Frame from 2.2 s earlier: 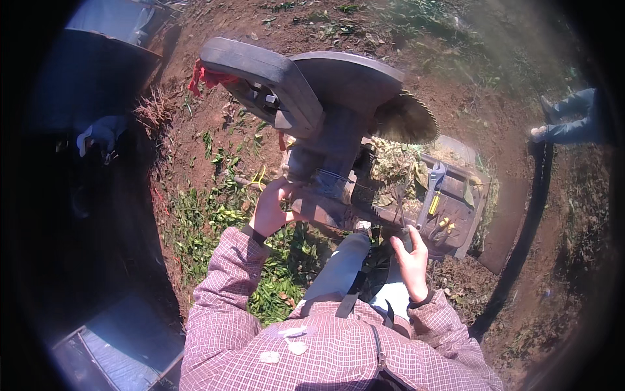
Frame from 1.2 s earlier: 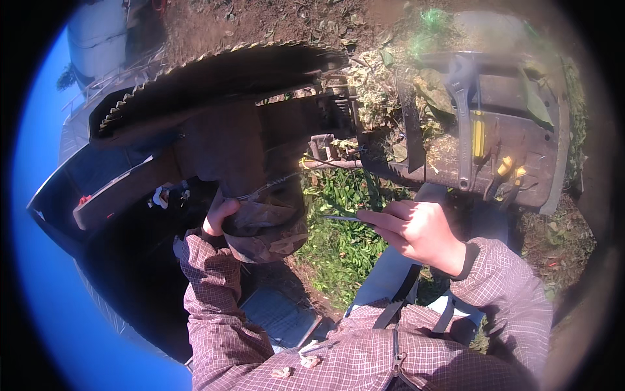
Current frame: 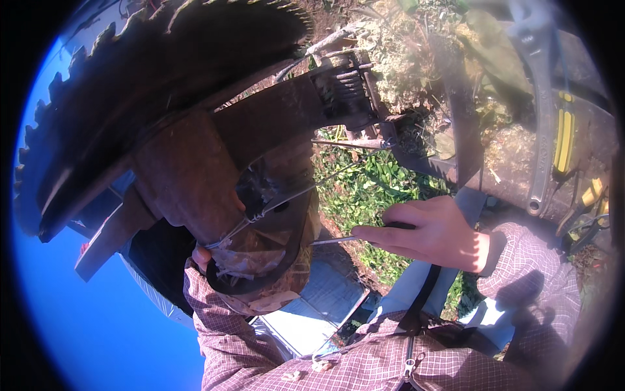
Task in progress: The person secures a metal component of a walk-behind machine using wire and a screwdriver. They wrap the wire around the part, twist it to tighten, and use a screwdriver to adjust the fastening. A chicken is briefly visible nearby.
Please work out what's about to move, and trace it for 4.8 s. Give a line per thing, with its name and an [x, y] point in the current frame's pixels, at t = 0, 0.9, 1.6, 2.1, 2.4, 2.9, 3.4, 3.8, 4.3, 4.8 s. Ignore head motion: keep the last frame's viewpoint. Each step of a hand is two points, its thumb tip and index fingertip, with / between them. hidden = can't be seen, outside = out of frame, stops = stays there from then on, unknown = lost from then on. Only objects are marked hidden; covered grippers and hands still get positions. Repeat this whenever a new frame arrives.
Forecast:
dark green-handled screwdriver: [363, 236] [362, 234] [357, 234] [359, 238] [358, 242] [362, 240] [359, 242] [360, 243] [383, 272] [329, 287]
right hand: [388, 240]/[359, 231] [391, 234]/[360, 229] [393, 228]/[352, 233] [399, 241]/[354, 239] [393, 249]/[357, 240] [390, 244]/[354, 233] [400, 240]/[349, 238] [395, 251]/[347, 243] [363, 284]/[362, 250] [322, 287]/[298, 268]

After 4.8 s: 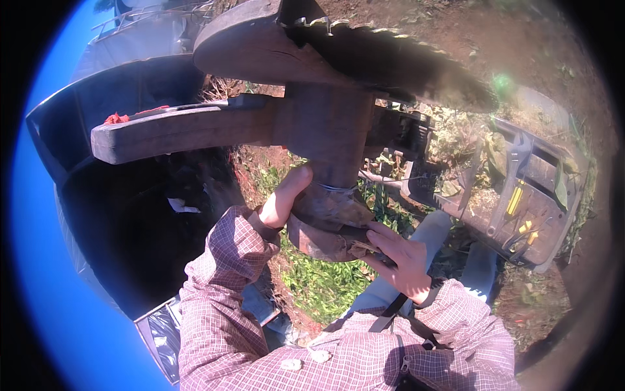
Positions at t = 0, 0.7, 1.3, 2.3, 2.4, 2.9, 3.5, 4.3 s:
dark green-handled screwdriver: [379, 254] [400, 245] [436, 305] [544, 214] [552, 210] [552, 224] [527, 225] [515, 275]
adjustable wrench: [510, 182] [510, 182] [510, 182] [510, 182] [510, 182] [510, 182] [512, 168] [394, 277]
yellow-handled screwdriver: [515, 198] [515, 198] [515, 198] [515, 198] [515, 198] [515, 198] [517, 183] [415, 262]
yellow and black pliers: [523, 236] [523, 236] [523, 236] [523, 236] [523, 236] [523, 236] [528, 232] [490, 288]
left hand: [303, 165]/[325, 165] [280, 192]/[299, 179] [333, 245]/[336, 232] [323, 281]/[325, 273] [324, 276]/[327, 270] [406, 260]/[408, 259] [523, 188]/[502, 165] [420, 268]/[426, 253]
right hand: [362, 258]/[365, 234] [385, 248]/[396, 217] [422, 319]/[430, 302] [536, 206]/[542, 215] [540, 203]/[543, 213] [543, 221]/[551, 224] [516, 228]/[526, 232] [500, 272]/[497, 274]

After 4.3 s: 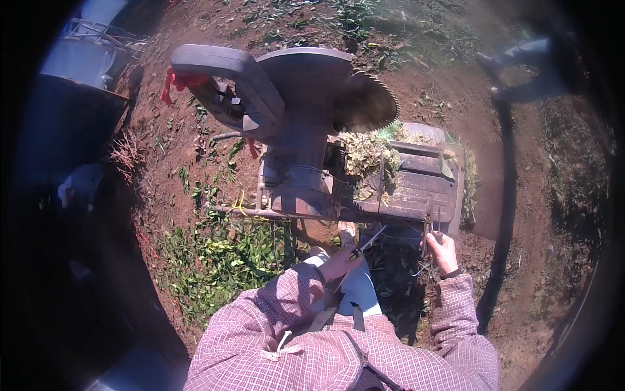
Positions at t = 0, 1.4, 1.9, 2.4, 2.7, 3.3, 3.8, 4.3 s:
dark green-handled screwdriver: [438, 231] [300, 229] [355, 237] [280, 228] [233, 223] [192, 77] [238, 16] outside
adjustable wrench: [347, 269] [186, 314] [174, 307] [141, 266] [111, 224] [103, 92] outside outside
yellow-handled screwdriver: [359, 250] [177, 305] [162, 298] [134, 259] [105, 216] [99, 89] outside outside
yellow and black pliers: [427, 235] [181, 306] [161, 295] [133, 255] [104, 211] [100, 82] outside outside
left hand: [362, 259]/[362, 249] [193, 309]/[196, 299] [175, 293]/[179, 289] [147, 258]/[152, 255] [116, 215]/[120, 214] [109, 88]/[113, 90] outside outside
right hand: [427, 234]/[424, 238] [289, 232]/[296, 238] [352, 228]/[351, 237] [274, 235]/[278, 238] [229, 227]/[233, 231] [187, 80]/[192, 83] [228, 19]/[229, 21] outside

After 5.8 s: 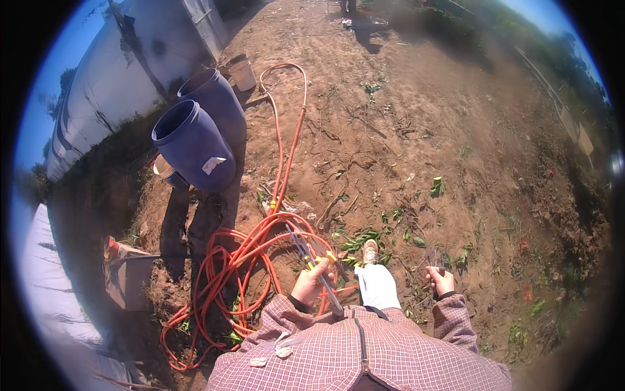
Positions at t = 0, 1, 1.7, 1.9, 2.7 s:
dark green-handled screwdriver: [437, 267] [359, 30] [340, 32] [327, 25] [293, 9]
adjustable wrench: [321, 277] [316, 31] [293, 13] [287, 5] [269, 3]
yellow-handled screwdriver: [309, 260] [309, 28] [289, 13] [283, 5] [266, 3]
yellow and black pliers: [330, 257] [318, 27] [294, 12] [288, 5] [269, 2]
left hand: [323, 259]/[325, 264] [313, 27]/[316, 28] [292, 12]/[294, 13] [286, 4]/[287, 5] [267, 2]/[269, 3]
right hand: [429, 267]/[426, 269] [353, 28]/[350, 34] [339, 32]/[341, 33] [329, 32]/[330, 34] [292, 9]/[294, 11]

